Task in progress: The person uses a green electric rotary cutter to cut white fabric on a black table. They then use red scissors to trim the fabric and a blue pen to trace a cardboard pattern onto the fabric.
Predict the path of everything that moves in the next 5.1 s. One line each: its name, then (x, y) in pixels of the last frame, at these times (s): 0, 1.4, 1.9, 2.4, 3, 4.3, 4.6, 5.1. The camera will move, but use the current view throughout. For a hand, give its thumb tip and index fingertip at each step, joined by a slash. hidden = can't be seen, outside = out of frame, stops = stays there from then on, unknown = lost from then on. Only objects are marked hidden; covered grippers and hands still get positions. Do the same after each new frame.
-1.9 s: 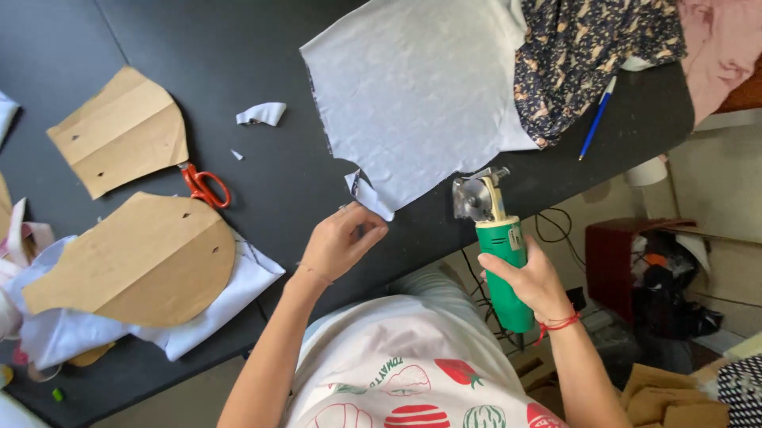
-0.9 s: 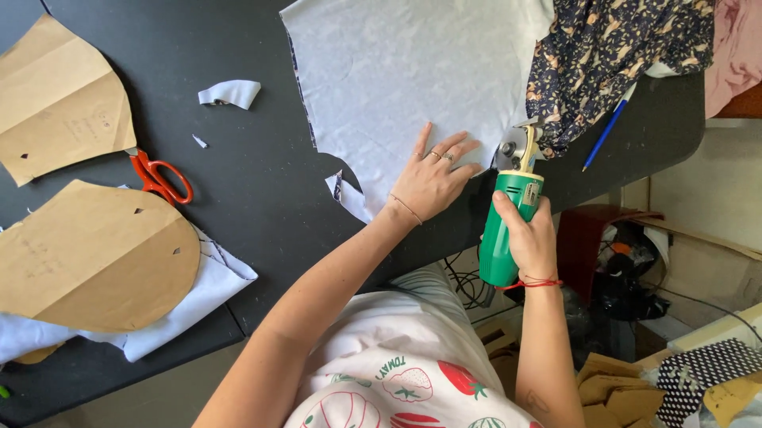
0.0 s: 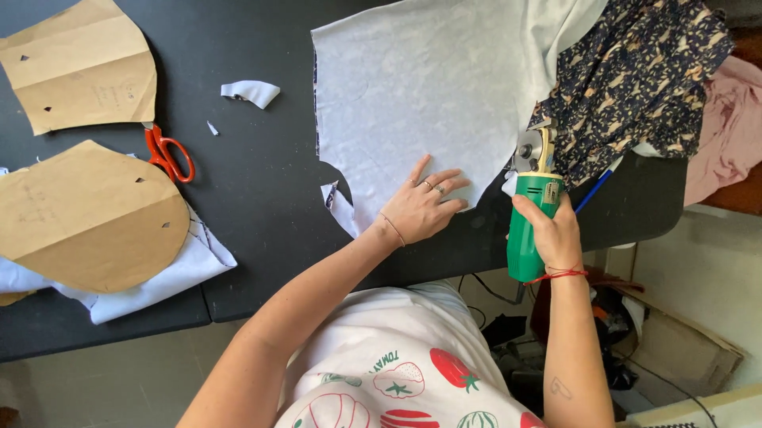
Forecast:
green electric rotary cutter: (532, 204) (562, 109) (530, 78) (533, 27) (499, 25) (401, 32) (398, 37) (390, 56)
left hand: (454, 206)/(462, 203) (450, 206)/(451, 200) (447, 190)/(443, 198) (445, 193)/(441, 197) (442, 195)/(439, 197) stops
right hand: (503, 196)/(536, 191) (550, 128)/(558, 105) (519, 100)/(531, 74) (548, 61)/(530, 16) (522, 54)/(496, 8) (433, 45)/(404, 20) (430, 47)/(401, 24) (426, 71)/(398, 41)

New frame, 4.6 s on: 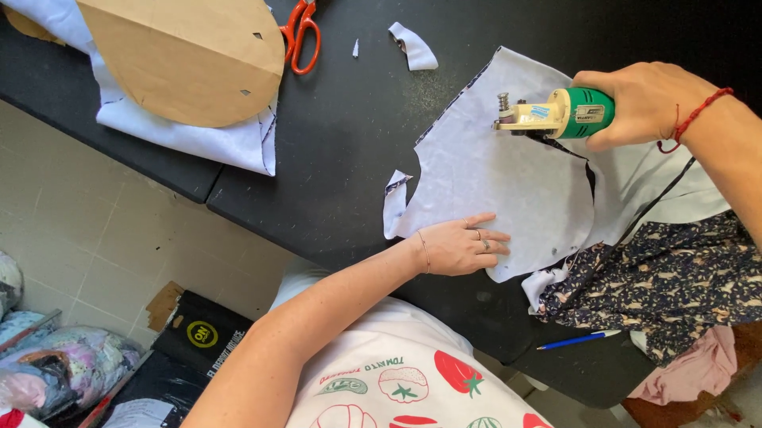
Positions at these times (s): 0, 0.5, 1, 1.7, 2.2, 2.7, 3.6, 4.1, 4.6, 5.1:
green electric rotary cutter: (571, 114) (554, 123) (537, 127) (543, 182) (524, 337) (501, 306) (472, 290) (449, 284) (423, 272) (416, 246)
vase-shaped white fabric piece: hidden hidden hidden hidden (443, 245) (412, 254) (384, 230) (356, 199) (373, 153) (376, 143)
left hand: (484, 263)/(485, 261) (484, 261)/(486, 261) (485, 261)/(485, 261) (416, 250)/(415, 234) (354, 181)/(357, 188) (341, 181)/(353, 191) (349, 185)/(355, 188) (369, 220)/(374, 223) (368, 213)/(374, 216) (365, 213)/(375, 216)
right hand: (592, 144)/(582, 106) (575, 160)/(569, 117) (544, 166)/(549, 127) (515, 216)/(548, 175) (510, 368)/(530, 332) (501, 340)/(513, 306) (461, 324)/(483, 293) (431, 310)/(459, 285) (397, 284)/(431, 273) (380, 244)/(423, 249)

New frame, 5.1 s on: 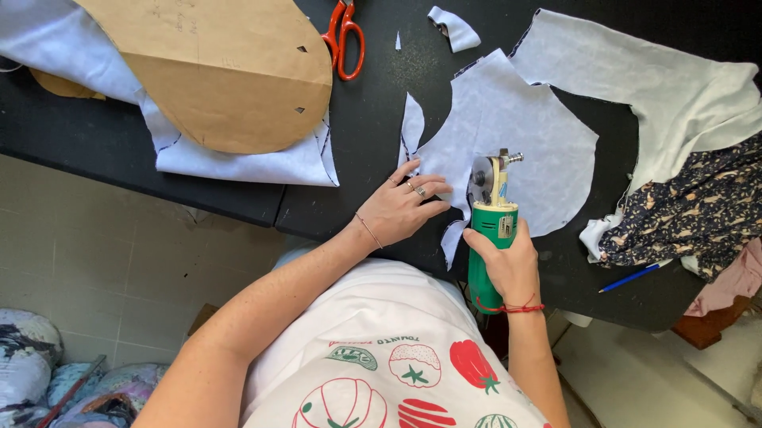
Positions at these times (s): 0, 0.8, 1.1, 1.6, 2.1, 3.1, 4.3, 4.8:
green electric rotary cutter: (493, 226) (514, 166) (521, 141) (539, 172) (551, 213) (552, 256) (529, 212) (525, 196)
vase-shaped white fabric piece: (524, 149) (549, 163) (549, 163) (549, 163) (549, 163) (438, 257) (397, 214) (392, 212)
ragged white fabric offcut: hidden (446, 150) (451, 149) (375, 190) (162, 228) hidden hidden hidden
left hand: (434, 204)/(446, 205) (433, 206)/(444, 206) (435, 208)/(448, 204) (357, 213)/(339, 228) (210, 258)/(212, 241) (377, 225)/(366, 222) (464, 210)/(488, 197) (463, 209)/(489, 196)
right hand: (462, 231)/(496, 226) (479, 173)/(517, 165) (487, 155)/(523, 140) (515, 202)/(540, 177) (522, 250)/(542, 219) (541, 290)/(563, 268) (513, 249)/(542, 224) (511, 234)/(539, 208)

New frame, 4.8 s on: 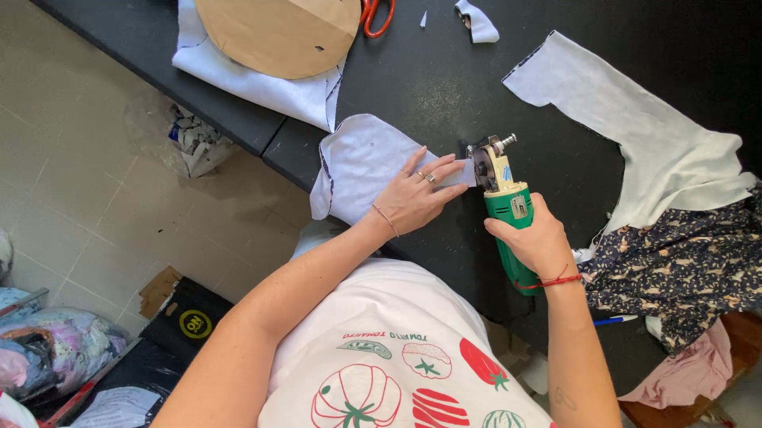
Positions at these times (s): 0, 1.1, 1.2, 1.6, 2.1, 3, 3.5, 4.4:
green electric rotary cutter: (506, 208) (562, 237) (533, 221) stops
vase-shaped white fabric piece: (375, 166) (392, 180) (406, 181) (403, 174) (371, 142) (379, 120) (395, 133) (413, 109)
large vase-shaped cardboard pattern: (280, 33) (280, 33) (280, 33) outside outside outside stops
stack of large white fabric panels: (262, 90) (262, 90) (262, 90) (262, 90) (262, 90) (259, 44) (278, 60) (214, 38)
left hand: (444, 197)/(470, 184) (467, 180)/(459, 173) (492, 190)/(480, 179) outside outside (246, 43)/(226, 22) (272, 34)/outside (215, 107)/(191, 102)
right hand: (482, 222)/(514, 210) (520, 231)/(586, 223) (472, 222)/(536, 180) (461, 162)/(460, 169) (441, 150)/(442, 156) (444, 129)/(443, 142) (448, 138)/(450, 152) (490, 112)/(480, 131)

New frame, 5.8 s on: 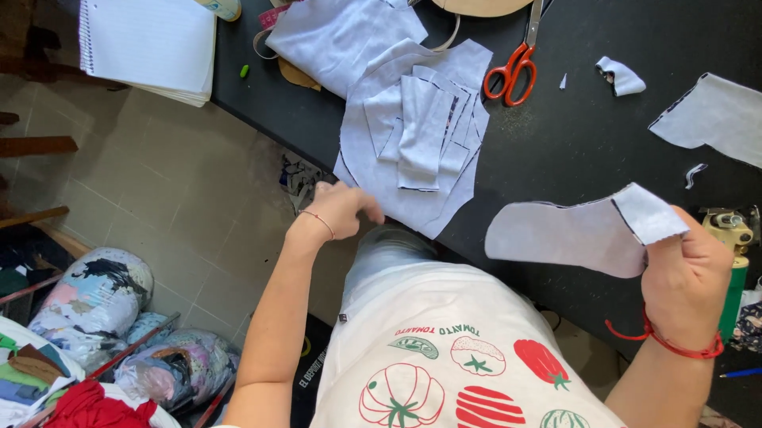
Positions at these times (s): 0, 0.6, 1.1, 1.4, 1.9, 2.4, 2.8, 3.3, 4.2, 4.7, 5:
vase-shaped white fabric piece: (583, 233) (587, 241) (663, 244) (664, 258) (565, 107) (409, 131) (409, 131) (409, 131) (409, 131) (409, 131) hidden
small white fabric piece with floral reverse: (424, 133) (437, 129) (523, 195) (533, 184) (533, 184) (533, 184) (527, 172) (529, 181) (543, 192) (445, 183) (409, 153)
small white fabric piece with floral reverse: (455, 119) (459, 116) (557, 174) (554, 146) stops
small white fabric panel: (383, 122) (383, 122) (383, 122) (433, 119) (329, 134) (310, 68) (406, 125) stops
left hand: (334, 214)/(379, 221) (438, 141)/(433, 126) (511, 183)/(505, 136) (419, 157)/(411, 126) (260, 133)/(257, 124) (285, 79)/(290, 52) (362, 186)/(390, 195) (515, 177)/(520, 174) (529, 164)/(532, 161) (367, 159)/(379, 155) (346, 99)/(350, 101)
right hand: (655, 209)/(638, 238) (668, 221)/(647, 246) outside (755, 245)/(734, 239) (572, 182)/(567, 123) (480, 183)/(475, 167) (549, 179)/(546, 169) (550, 153)/(557, 145) (534, 166)/(542, 157) (528, 183)/(525, 180) (480, 124)/(480, 121)

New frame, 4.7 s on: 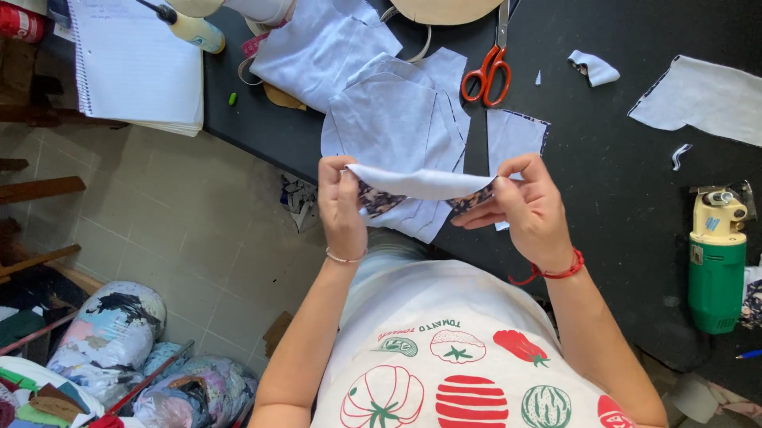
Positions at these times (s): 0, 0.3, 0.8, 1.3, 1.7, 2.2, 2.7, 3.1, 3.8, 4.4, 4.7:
stack of large white fabric panels: (402, 140) (402, 140) (402, 140) (402, 140) (402, 140) (402, 140) (402, 140) (402, 140) (390, 178) (412, 118) (418, 121)
small white fabric piece with floral reverse: (417, 190) (384, 165) (385, 134) (385, 134) (385, 134) (385, 134) (385, 134) (385, 134) (385, 134) hidden hidden
small white fabric piece with floral reverse: (516, 145) (516, 145) (512, 171) (511, 172) (476, 163) (451, 163) (448, 209) (384, 145) (388, 130) hidden hidden
left hand: (346, 174)/(358, 169) (322, 119)/(328, 121) (482, 158)/(485, 152) (517, 174)/(511, 163) (477, 168)/(480, 156) (405, 141)/(396, 128) (434, 216)/(444, 211) (338, 133)/(321, 94) (372, 218)/(368, 228) (442, 149)/(430, 99) (449, 153)/(429, 94)
right hand: (500, 183)/(498, 179) (452, 130)/(453, 127) (529, 141)/(540, 139) (504, 169)/(517, 159) (481, 180)/(486, 159) (484, 183)/(489, 162) (447, 244)/(436, 188) (413, 127)/(423, 106) (408, 205)/(384, 178) (471, 170)/(469, 158) (549, 204)/(553, 188)

